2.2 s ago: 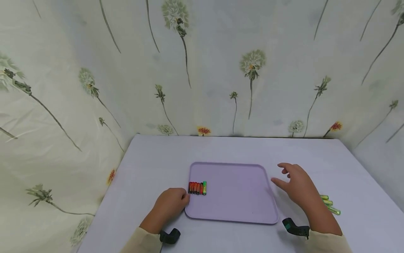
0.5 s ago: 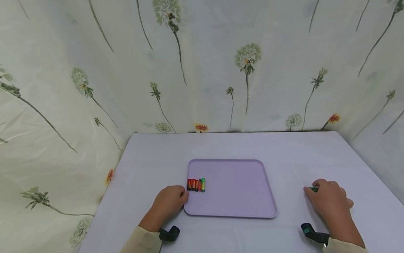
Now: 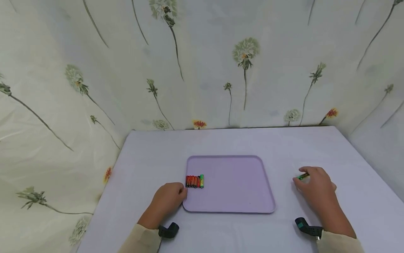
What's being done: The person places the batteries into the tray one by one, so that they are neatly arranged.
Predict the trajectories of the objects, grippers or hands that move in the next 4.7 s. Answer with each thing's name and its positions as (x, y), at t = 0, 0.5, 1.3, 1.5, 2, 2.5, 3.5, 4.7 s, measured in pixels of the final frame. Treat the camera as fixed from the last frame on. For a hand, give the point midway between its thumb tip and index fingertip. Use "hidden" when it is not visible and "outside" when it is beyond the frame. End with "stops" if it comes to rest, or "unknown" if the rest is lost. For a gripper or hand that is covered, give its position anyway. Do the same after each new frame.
green battery: (303, 176) (283, 170) (244, 167) (234, 168) (220, 175) (208, 176) (204, 180) (209, 182)
right hand: (302, 174) (284, 168) (247, 165) (238, 167) (225, 176) (216, 178) (211, 184) (224, 168)

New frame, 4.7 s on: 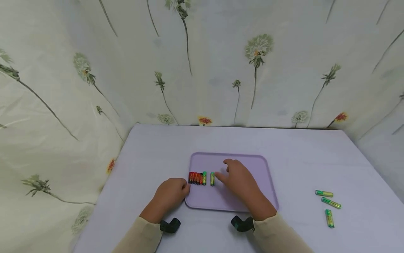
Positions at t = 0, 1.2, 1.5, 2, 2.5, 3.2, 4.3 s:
green battery: (324, 193) (324, 193) (324, 193) (323, 193) (300, 177) (253, 167) (222, 176)
right hand: (228, 167) (312, 181) (322, 190) (327, 193) (302, 176) (258, 168) (231, 177)

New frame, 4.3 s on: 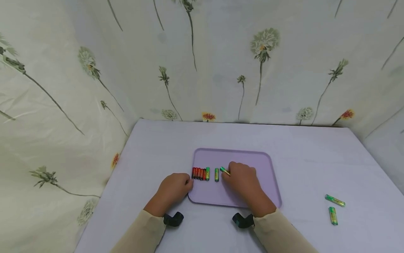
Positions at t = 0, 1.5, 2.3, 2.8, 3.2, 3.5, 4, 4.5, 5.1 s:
green battery: (225, 171) (215, 175) stops
right hand: (235, 173) (220, 173) (220, 173) (220, 172) (227, 168) (244, 164) (293, 170) (333, 193) (336, 201)

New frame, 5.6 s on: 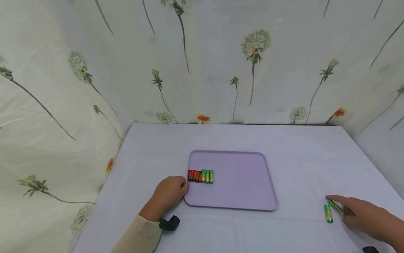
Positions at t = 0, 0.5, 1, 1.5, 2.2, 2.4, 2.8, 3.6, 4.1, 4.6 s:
green battery: (336, 207) (336, 210) (329, 199) (317, 188) (277, 173) (271, 173) (253, 172) (231, 177) (224, 176) (215, 176)
right hand: (338, 209) (336, 208) (331, 197) (318, 186) (280, 172) (274, 172) (258, 171) (238, 175) (231, 179) (222, 175)

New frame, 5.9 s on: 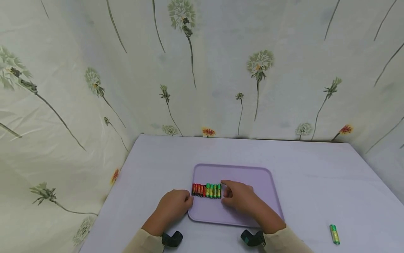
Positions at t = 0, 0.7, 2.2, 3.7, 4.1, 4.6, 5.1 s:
green battery: (335, 234) (335, 234) (335, 234) (299, 204) (287, 196) (265, 187) (249, 184)
right hand: (228, 188) (250, 177) unknown

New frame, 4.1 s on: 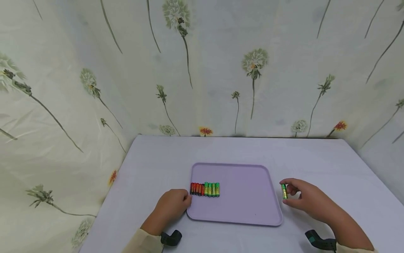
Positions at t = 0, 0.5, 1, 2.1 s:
green battery: (284, 192) (263, 183) (247, 181) (222, 187)
right hand: (284, 191) (266, 183) (251, 180) (228, 186)

